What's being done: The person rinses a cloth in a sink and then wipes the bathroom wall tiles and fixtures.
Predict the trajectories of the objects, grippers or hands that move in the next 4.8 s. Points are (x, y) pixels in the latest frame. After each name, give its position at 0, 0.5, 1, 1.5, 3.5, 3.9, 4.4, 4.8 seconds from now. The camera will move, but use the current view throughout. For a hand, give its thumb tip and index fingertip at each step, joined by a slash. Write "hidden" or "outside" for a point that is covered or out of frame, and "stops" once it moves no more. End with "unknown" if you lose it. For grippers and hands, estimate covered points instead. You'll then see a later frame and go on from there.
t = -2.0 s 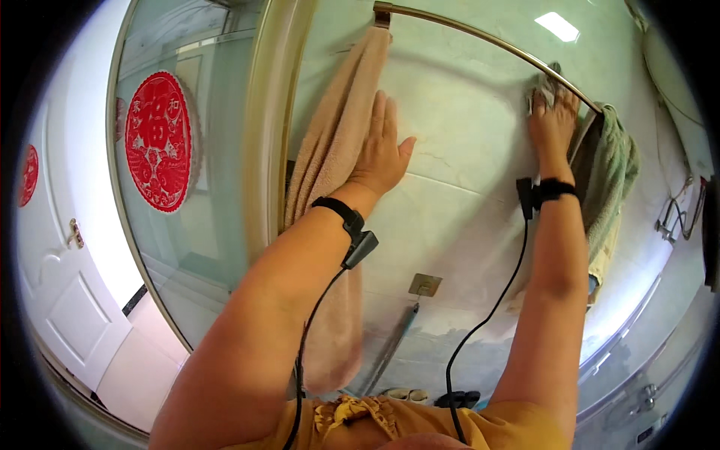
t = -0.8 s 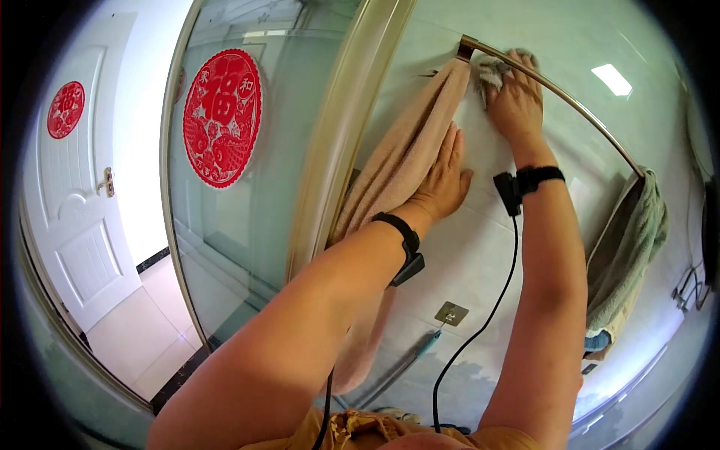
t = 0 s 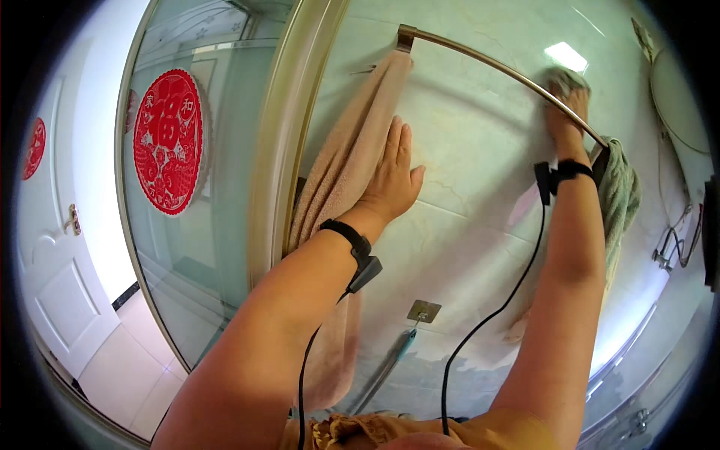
small pale grey cleaning cloth: (566, 83) (547, 175) (468, 302) (413, 290) (368, 376) (452, 363) (453, 302) (528, 368)
left hand: (421, 169)/(404, 126) (418, 163)/(401, 122) (427, 337)/(432, 300) (408, 301)/(408, 275) (368, 363)/(376, 351) (451, 353)/(452, 341) (457, 278)/(469, 248) (468, 286)/(467, 245)
right hand: (551, 89)/(557, 79) (533, 173)/(546, 163) (461, 315)/(468, 299) (456, 362)/(436, 348) (444, 351)/(453, 332) (445, 366)/(453, 341) (448, 318)/(459, 294) (527, 356)/(533, 357)

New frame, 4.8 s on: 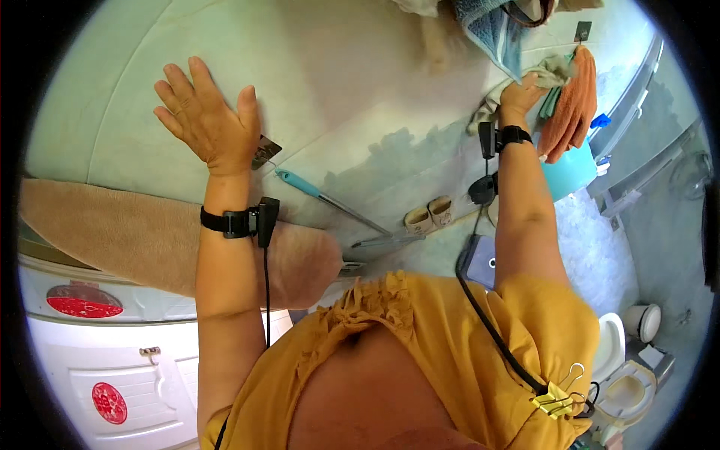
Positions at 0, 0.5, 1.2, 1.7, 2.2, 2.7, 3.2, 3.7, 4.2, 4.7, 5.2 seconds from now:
small pale grey cleaning cloth: (526, 84) (391, 125) hidden hidden outside outside outside (154, 154) (419, 108) (391, 209) (385, 225)
bunch of green, cream and blue towels: (489, 20) (489, 20) (489, 20) (489, 20) (489, 20) hidden hidden (452, 12) stops
left hand: (256, 82)/(197, 58) (289, 92)/(256, 52) (327, 89)/(304, 65) (331, 93)/(305, 68) (335, 83)/(306, 49) (577, 38)/(550, 6) (445, 99)/(456, 55) (356, 171)/(363, 158) (338, 244)/(345, 234) (372, 218)/(375, 197) (358, 213)/(372, 188)
right hand: (512, 68)/(523, 66) (400, 112)/(394, 88) unknown

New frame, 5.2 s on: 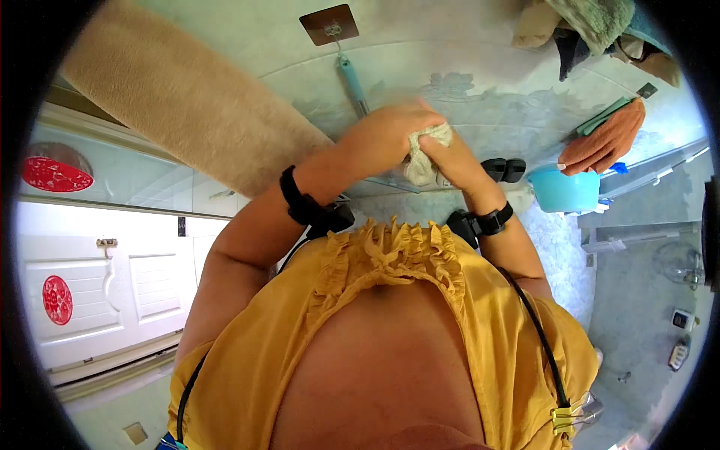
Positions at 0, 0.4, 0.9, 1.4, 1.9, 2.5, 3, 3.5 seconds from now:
small pale grey cleaning cloth: (428, 152) (442, 13) (424, 60) (471, 87) (385, 37) (567, 106) (608, 59) (623, 84)
left hand: (408, 129)/(432, 112) outside outside outside outside outside outside outside
right hand: (419, 138)/(416, 106) (434, 21)/outside (397, 75)/(368, 59) (464, 91)/(461, 69) (402, 52)/(374, 30) (577, 100)/(586, 104) (599, 55)/(622, 62) (615, 69)/(632, 76)

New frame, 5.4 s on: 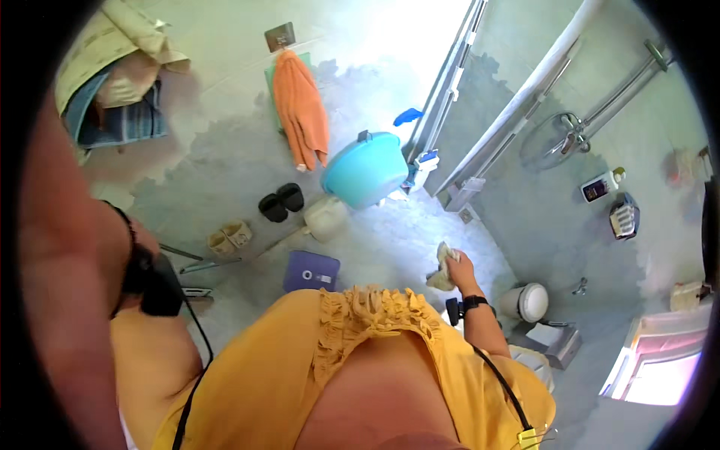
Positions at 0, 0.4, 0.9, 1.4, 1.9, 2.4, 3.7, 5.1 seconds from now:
small pale grey cleaning cloth: (443, 268) (453, 224) (409, 95) outside outside hidden hidden hidden
right hand: (448, 258)/(452, 250) (456, 214)/(458, 210) (420, 81)/(413, 72) outside unknown

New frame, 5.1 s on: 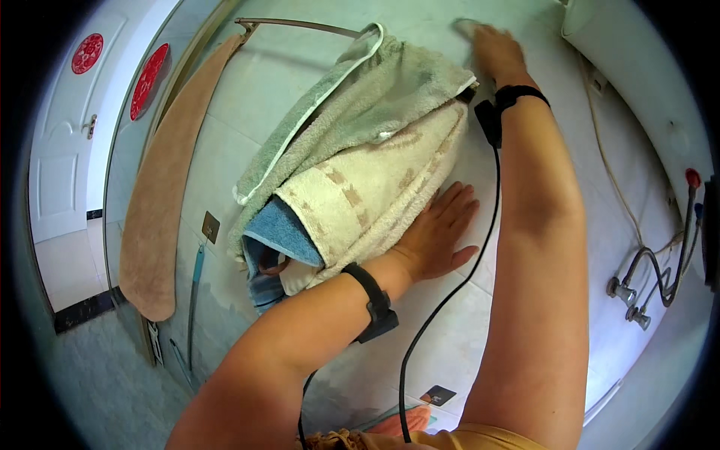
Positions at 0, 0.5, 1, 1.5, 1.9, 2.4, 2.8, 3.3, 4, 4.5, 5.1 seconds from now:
small pale grey cleaning cloth: (472, 32) (487, 112) (522, 331) (628, 254) (617, 260) (604, 328) (644, 281) (641, 312) (579, 341) (585, 338) (630, 341)
left hand: (465, 246)/(465, 200) (448, 236)/(459, 191) (501, 314)/(526, 284) (532, 331)/(556, 302) (532, 330)/(556, 302) (527, 324)/(551, 298) (533, 325)/(551, 297) (531, 323)/(551, 297) (535, 321)/(557, 299) stops
right hand: (474, 38)/(469, 27) (494, 130)/(491, 109) (518, 349)/(521, 330) (626, 262)/(636, 251) (614, 263)/(625, 250) (601, 338)/(611, 324) (643, 290)/(652, 280) (645, 309)/(651, 304) (574, 350)/(587, 337) (583, 349)/(590, 334) (636, 335)/(641, 331)

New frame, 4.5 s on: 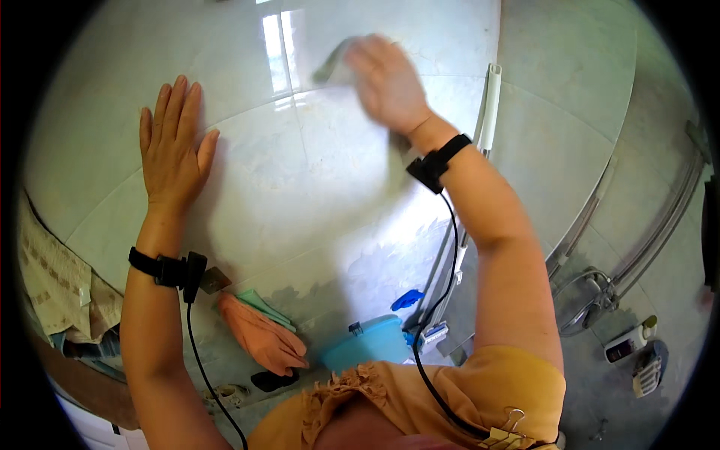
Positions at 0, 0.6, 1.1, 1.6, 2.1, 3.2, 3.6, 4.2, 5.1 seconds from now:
small pale grey cleaning cloth: (347, 62) (482, 30) (372, 47) (146, 135) (108, 270) (305, 269) (337, 225) (454, 159) (352, 212)
left hand: (205, 126)/(197, 85) (202, 127)/(192, 87) (204, 127)/(197, 87) (142, 211)/(125, 170) (154, 343)/(137, 313) (283, 189)/(281, 151) (283, 189)/(276, 150) stops
right hand: (365, 75)/(348, 52) (484, 19)/(493, 13) (358, 65)/(384, 38) (160, 140)/(148, 99) (113, 257)/(97, 252) (315, 270)/(293, 270) (357, 224)/(336, 224) (451, 168)/(462, 153) (341, 227)/(356, 208)

